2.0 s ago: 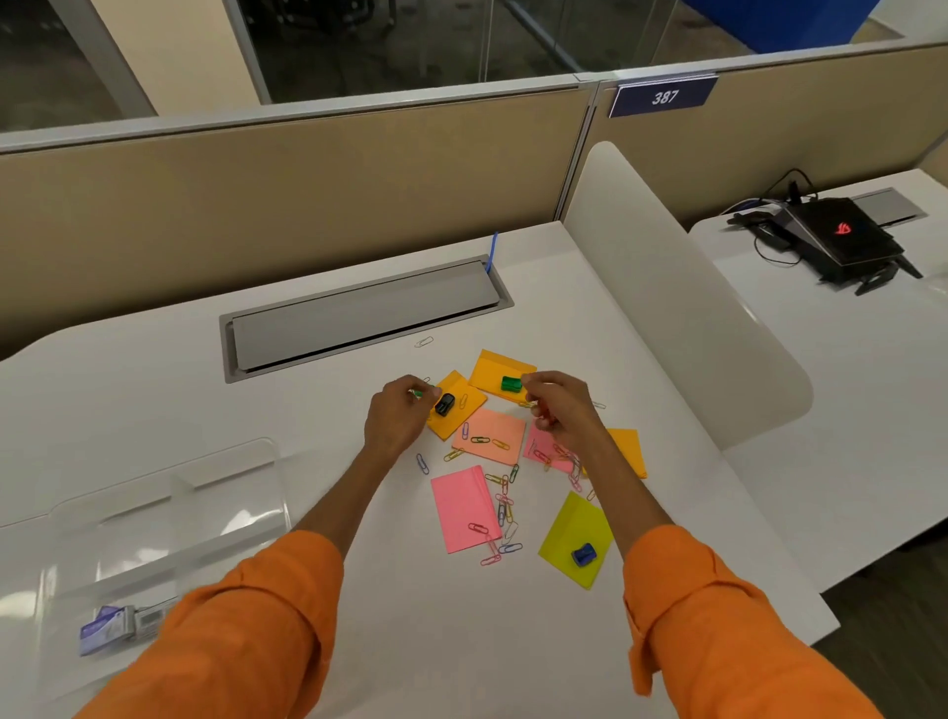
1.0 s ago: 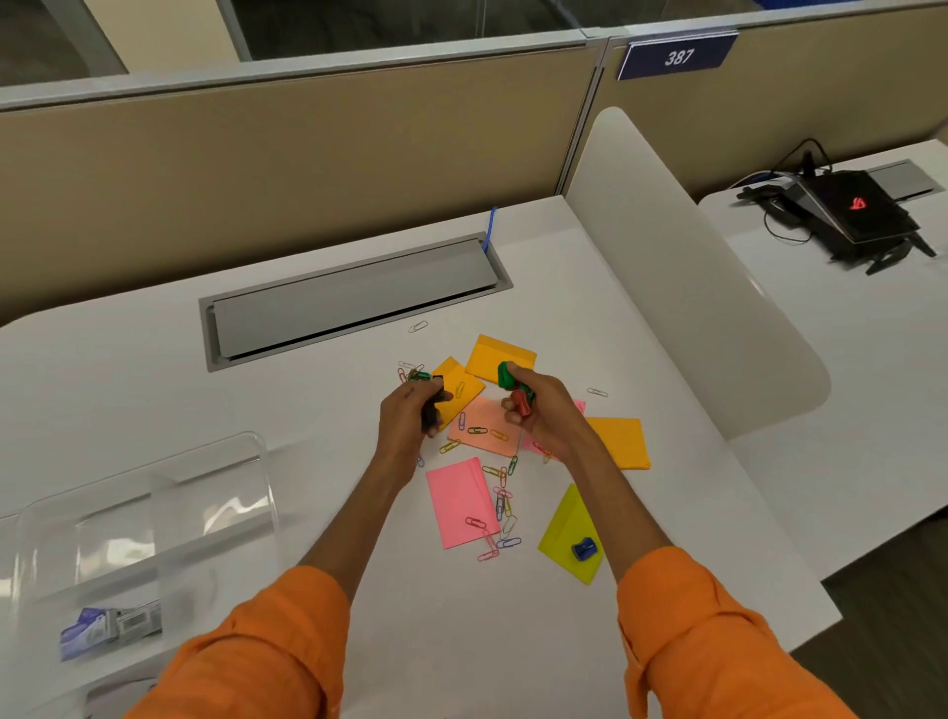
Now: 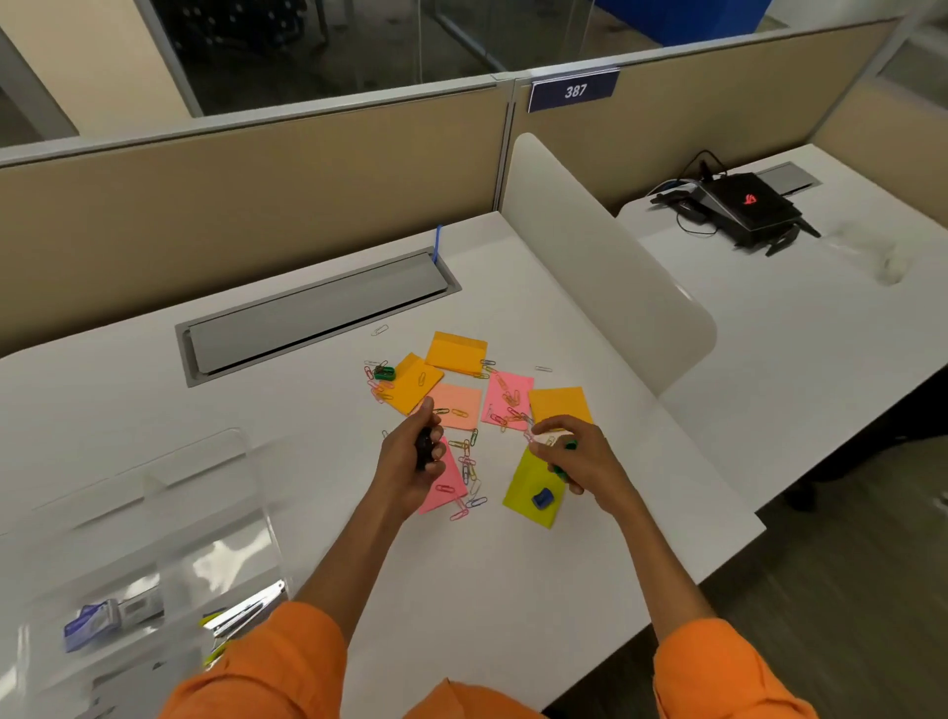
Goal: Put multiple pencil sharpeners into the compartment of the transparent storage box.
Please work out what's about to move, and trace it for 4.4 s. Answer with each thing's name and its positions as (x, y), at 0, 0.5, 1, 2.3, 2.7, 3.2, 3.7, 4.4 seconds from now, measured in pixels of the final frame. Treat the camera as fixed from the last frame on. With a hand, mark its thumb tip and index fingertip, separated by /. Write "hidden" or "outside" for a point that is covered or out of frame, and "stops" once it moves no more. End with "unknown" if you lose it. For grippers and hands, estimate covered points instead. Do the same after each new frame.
black pencil sharpener: (424, 445) (440, 480) (391, 469) (212, 532) stops
green pencil sharpener: (564, 448) (546, 462) (527, 477) (268, 537) (252, 525) stops
blue pencil sharpener: (542, 498) (546, 499) (503, 444) (214, 571) (208, 583) (200, 598) stops
left hand: (434, 401)/(437, 423) (465, 444)/(462, 455) (406, 432)/(410, 449) (82, 569)/(163, 527) (102, 552)/(154, 537) (292, 476)/(309, 488) (396, 442)/(366, 410) (390, 429)/(364, 412)
right hand: (530, 444)/(535, 433) (546, 513)/(540, 495) (501, 450)/(497, 453) (238, 498)/(217, 521) (230, 496)/(217, 508) (345, 413)/(342, 416) (398, 374)/(404, 362) (386, 376)/(393, 362)

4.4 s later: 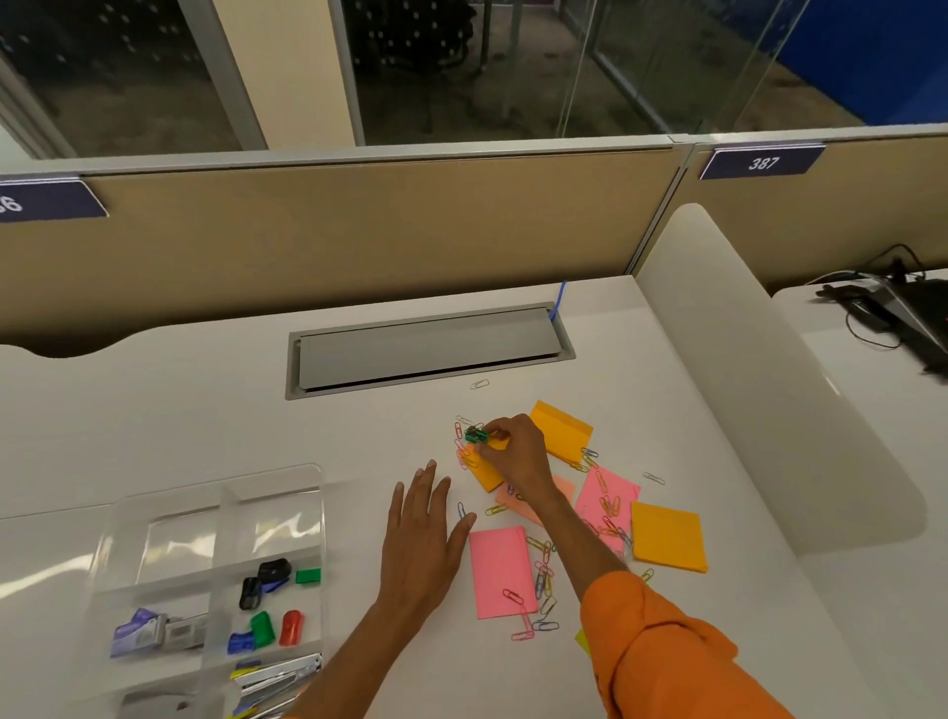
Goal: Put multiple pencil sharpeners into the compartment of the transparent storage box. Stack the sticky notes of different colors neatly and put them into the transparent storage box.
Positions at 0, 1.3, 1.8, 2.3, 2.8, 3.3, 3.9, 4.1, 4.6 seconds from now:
dark green pencil sharpener: (476, 434) (383, 496) (280, 592) (294, 592) stops
lime green sticky note pad: (582, 639) (582, 639) (582, 639) (582, 639) (582, 639) (582, 639) (631, 643) stops
left hand: (470, 513)/(445, 480) (354, 567)/(304, 499) (166, 657)/(116, 582) (193, 646)/(164, 566) (401, 615)/(377, 528) (486, 592)/(489, 541) (497, 594)/(489, 530) (499, 600)/(489, 530) (496, 569)/(485, 541)
right hand: (477, 443)/(487, 427) (375, 525)/(378, 501) (259, 630)/(263, 596) (269, 618)/(279, 558) (471, 586)/(484, 537) (624, 638)/(649, 589) (628, 665)/(665, 617) (625, 665)/(665, 623) (636, 641)/(651, 619)

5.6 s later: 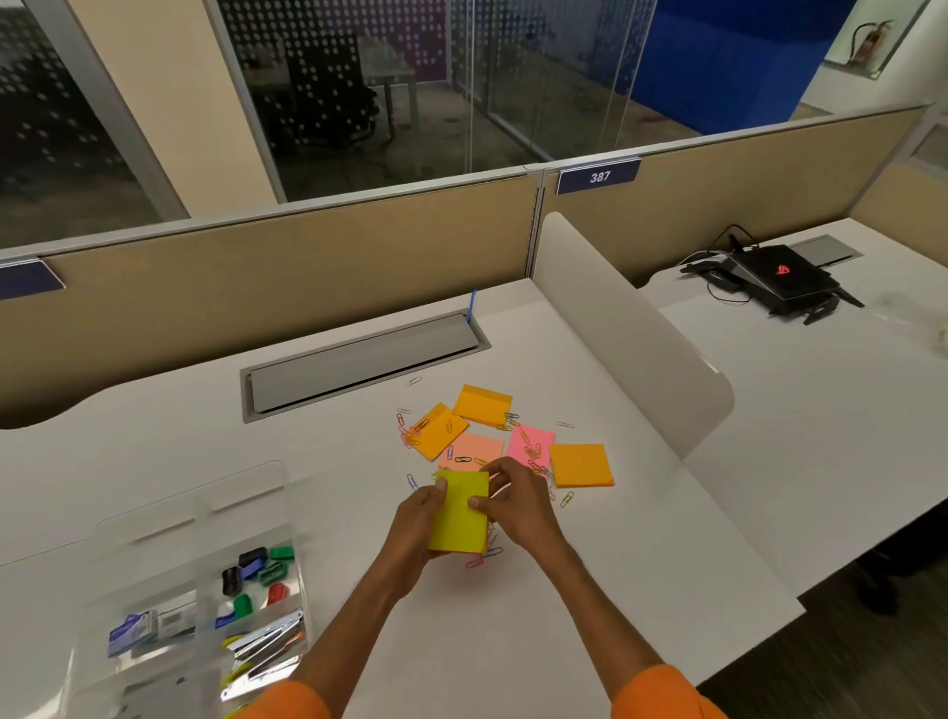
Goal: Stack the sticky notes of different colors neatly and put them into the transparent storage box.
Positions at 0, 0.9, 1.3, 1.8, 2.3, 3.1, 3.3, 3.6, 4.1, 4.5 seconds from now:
lime green sticky note pad: (459, 511) (440, 503) (440, 498) (426, 514) hidden hidden hidden hidden hidden hidden
orange sticky note pad: (581, 464) (577, 464) (565, 445) (454, 489) (444, 504) (424, 501) (420, 498) (424, 492) hidden hidden
orange sticky note pad: (483, 405) (483, 405) (483, 405) (483, 405) (483, 405) (479, 400) (483, 388) (465, 417) (441, 507) (431, 509)
left hand: (444, 480)/(453, 486) (430, 486)/(430, 480) (425, 476)/(433, 473) (406, 463)/(427, 476) (434, 487)/(433, 481) (411, 484)/(409, 478) (406, 480)/(404, 475) (398, 465)/(401, 471) (399, 468)/(430, 482) (432, 506)/(426, 491)
right hand: (467, 499)/(484, 472) (589, 477)/(587, 437) (577, 438)/(562, 426) (443, 461)/(442, 445) (454, 433)/(459, 424) (489, 396)/(494, 387) (490, 382)/(490, 376) (461, 398)/(461, 383) (410, 491)/(404, 462) (443, 424)/(450, 420)

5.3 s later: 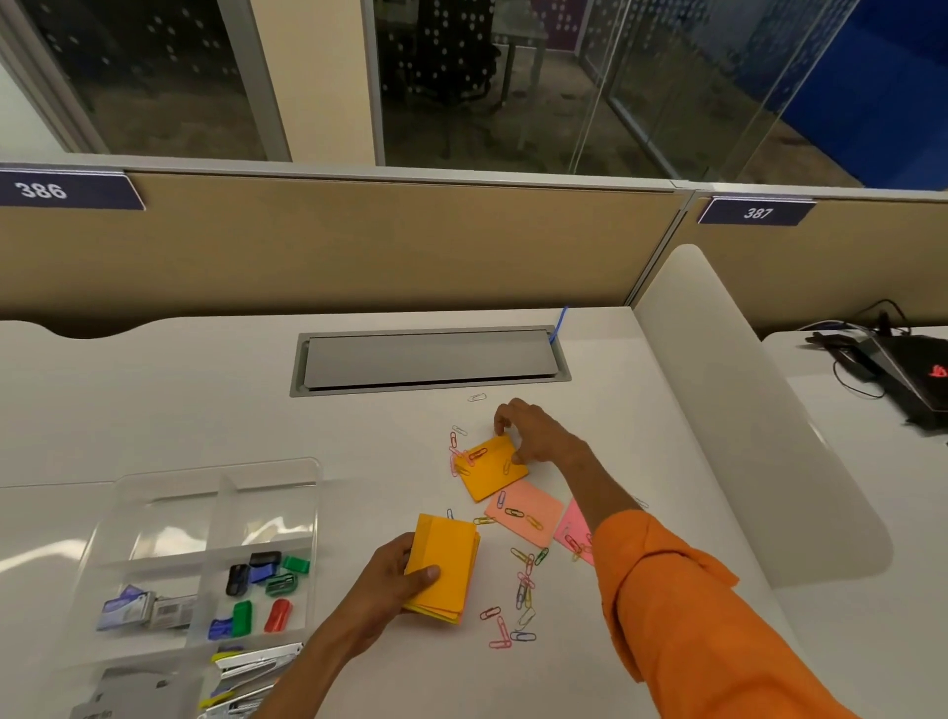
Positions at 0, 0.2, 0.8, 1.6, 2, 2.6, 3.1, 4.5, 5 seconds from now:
orange sticky note pad: (490, 467) (491, 468) (516, 465) (460, 572) (461, 578) (454, 575) (447, 569) hidden hidden
pink sticky note pad: (575, 531) (575, 531) (575, 531) (575, 531) (575, 531) (598, 534) (613, 532) (439, 586) (434, 586)
left hand: (441, 567)/(435, 539) (443, 557)/(433, 531) (432, 552)/(423, 525) (457, 568)/(451, 541) (457, 574)/(451, 547) (450, 569)/(444, 544) (443, 566)/(436, 538) (446, 582)/(441, 550) (440, 582)/(437, 549)
right hand: (519, 462)/(505, 434) (520, 456)/(511, 435) (533, 440)/(522, 427) (477, 506)/(473, 498) (625, 520)/(630, 504) (629, 519)/(630, 512) (642, 515)/(635, 509) (558, 531)/(565, 504) (560, 538)/(566, 511)

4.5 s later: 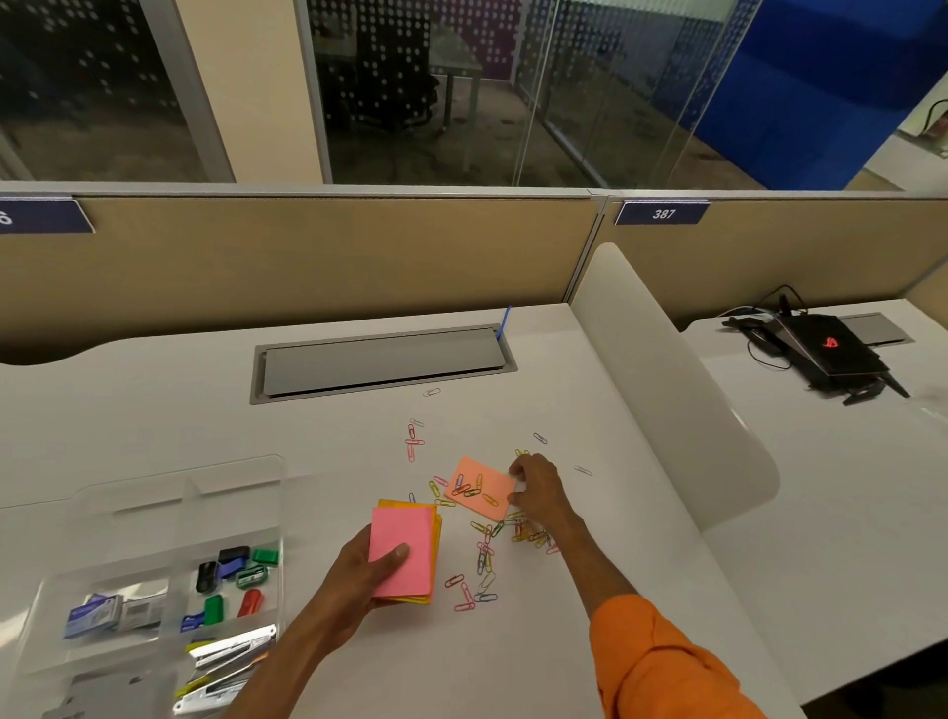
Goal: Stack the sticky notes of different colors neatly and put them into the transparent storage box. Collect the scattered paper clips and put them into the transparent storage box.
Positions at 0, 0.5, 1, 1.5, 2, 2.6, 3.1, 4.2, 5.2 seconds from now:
pink sticky note pad: (401, 551) (397, 552) (388, 554) (351, 583) hidden hidden hidden hidden hidden
peach sticky note pad: (481, 488) (481, 487) (497, 476) (394, 546) (296, 584) (212, 508) (155, 510) (133, 532) (133, 532)
left hand: (408, 548)/(403, 525) (403, 549)/(400, 524) (393, 551)/(390, 527) (338, 526)/(372, 540) (283, 603)/(283, 551) (94, 629)/(52, 569) (103, 646)/(42, 579) (164, 579)/(136, 518) (431, 514)/(400, 456)
right hand: (510, 500)/(515, 476) (512, 505)/(517, 482) (527, 467)/(521, 458) (386, 495)/(369, 491) (289, 542)/(297, 540) (229, 503)/(227, 522) (143, 506)/(158, 518) (217, 521)/(262, 469) (540, 527)/(561, 492)

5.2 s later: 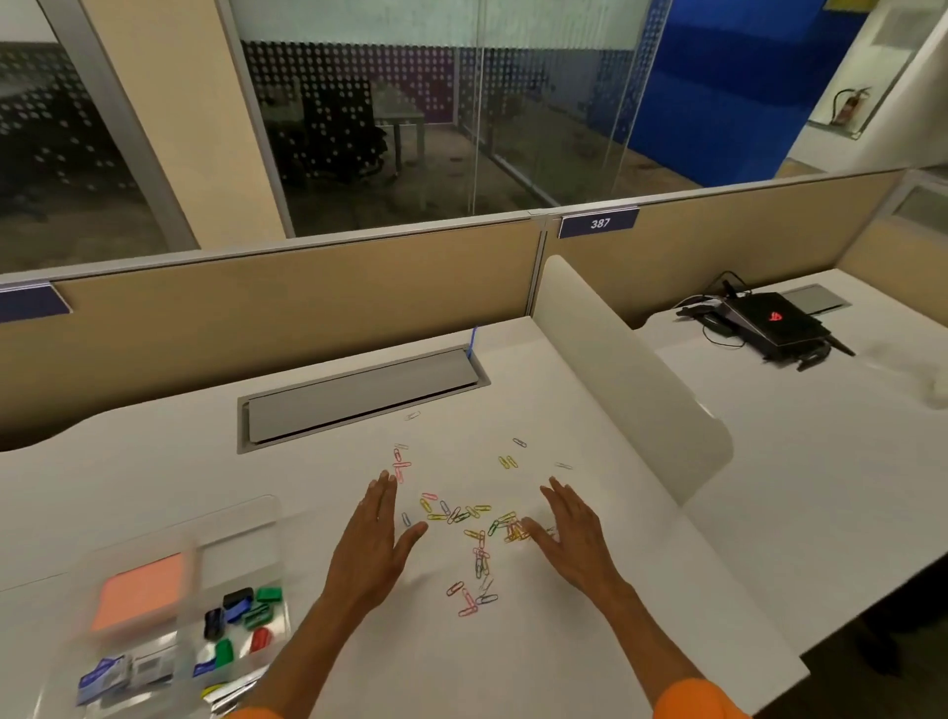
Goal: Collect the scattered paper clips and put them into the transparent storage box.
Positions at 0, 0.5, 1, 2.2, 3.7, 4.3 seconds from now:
colored paper clips: (481, 531) (481, 531) (487, 531) (479, 530) (467, 534) (462, 532)
left hand: (421, 524)/(387, 476) (427, 457)/(406, 423) (436, 433)/(422, 405) (432, 500)/(414, 457) (452, 504)/(463, 487) (412, 544)/(417, 520)
right hand: (526, 521)/(543, 486) (534, 476)/(550, 444) (496, 461)/(496, 432) (526, 537)/(532, 488) (446, 548)/(480, 495) (449, 526)/(455, 509)

